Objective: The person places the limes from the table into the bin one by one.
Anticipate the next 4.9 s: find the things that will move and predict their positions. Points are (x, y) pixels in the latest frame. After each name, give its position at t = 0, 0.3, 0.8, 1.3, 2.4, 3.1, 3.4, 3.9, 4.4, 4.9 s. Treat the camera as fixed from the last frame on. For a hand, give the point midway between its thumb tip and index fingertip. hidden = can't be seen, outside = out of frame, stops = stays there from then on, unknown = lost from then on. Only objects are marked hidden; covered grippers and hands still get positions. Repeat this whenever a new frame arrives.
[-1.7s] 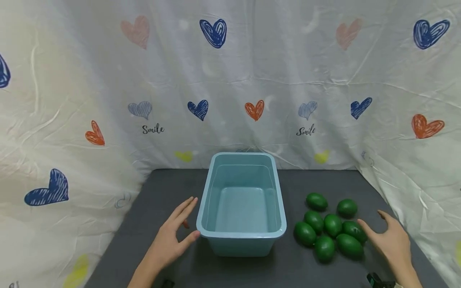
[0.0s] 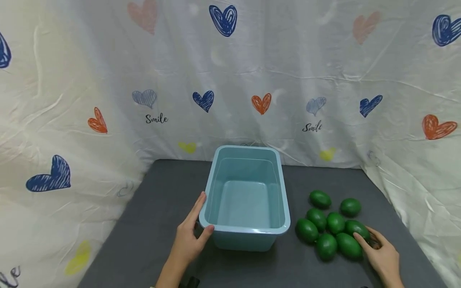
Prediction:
green lime: (357, 230) (358, 229) (361, 221) (346, 207) (306, 199) (295, 187) (284, 185) (275, 187) (249, 225) (249, 225)
right hand: (342, 225) (343, 225) (346, 217) (331, 205) (292, 197) (283, 186) (273, 185) (263, 187) (265, 188) (280, 194)

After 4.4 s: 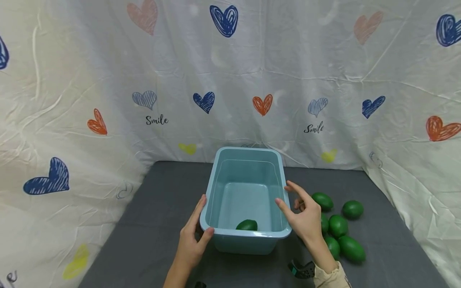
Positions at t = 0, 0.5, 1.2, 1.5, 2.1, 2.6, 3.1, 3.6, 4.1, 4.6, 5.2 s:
green lime: (352, 249) (352, 249) (352, 249) (352, 249) (353, 249) (354, 248) (352, 247) (354, 246) (354, 236) (345, 222) (317, 213)
right hand: (267, 190) (282, 196) (317, 216) (330, 225) (336, 240) (338, 245) (337, 244) (339, 241) (339, 231) (331, 217) (304, 207)

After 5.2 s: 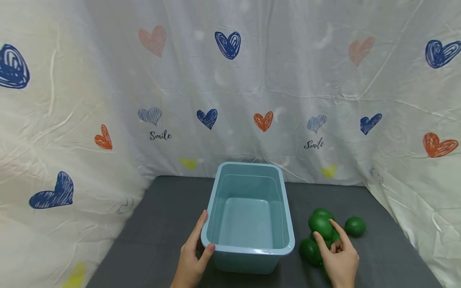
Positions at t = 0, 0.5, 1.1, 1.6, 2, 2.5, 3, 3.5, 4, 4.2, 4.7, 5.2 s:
green lime: (321, 226) (308, 220) (305, 210) (295, 205) (285, 203) (240, 221) stops
right hand: (306, 222) (294, 216) (290, 208) (281, 203) (271, 202) (268, 201) (276, 204) (301, 210) (312, 227) (315, 235) (323, 250) (324, 260)

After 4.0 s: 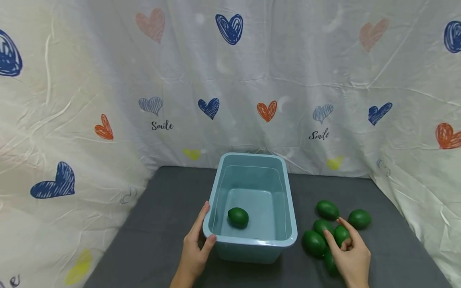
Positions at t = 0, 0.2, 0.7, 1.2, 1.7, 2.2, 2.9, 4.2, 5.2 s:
green lime: (331, 262) (331, 262) (331, 262) (336, 259) (333, 261) (335, 259) (336, 250) (319, 225) (305, 203)
right hand: (314, 220) (318, 227) (325, 243) (326, 252) (319, 257) (321, 254) (321, 244) (303, 217) (290, 198)

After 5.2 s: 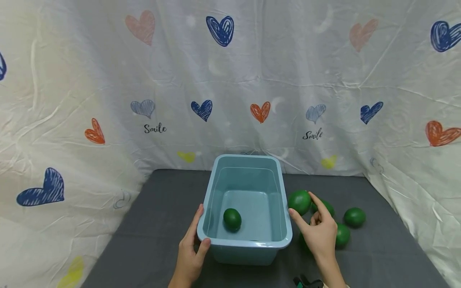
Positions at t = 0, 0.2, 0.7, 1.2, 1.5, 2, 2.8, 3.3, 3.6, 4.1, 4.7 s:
green lime: (299, 203) (295, 199) (283, 195) (279, 196) (260, 195) stops
right hand: (284, 199) (279, 196) (268, 192) (265, 193) (265, 192) (270, 193) (297, 203) (311, 213) (319, 222) (323, 231) (322, 233)

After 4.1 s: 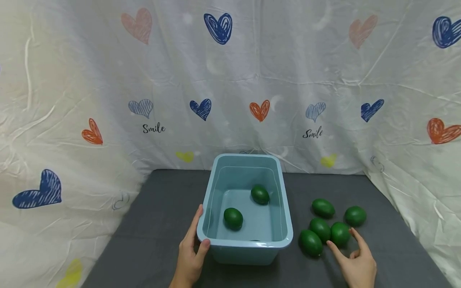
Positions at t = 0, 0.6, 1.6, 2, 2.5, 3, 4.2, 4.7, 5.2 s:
green lime: (339, 234) (339, 233) (340, 233) (342, 233) (340, 230) (339, 222) (322, 213) (312, 209) (303, 207)
right hand: (324, 231) (323, 233) (324, 232) (325, 231) (324, 227) (324, 219) (310, 211) (300, 209) (291, 207)

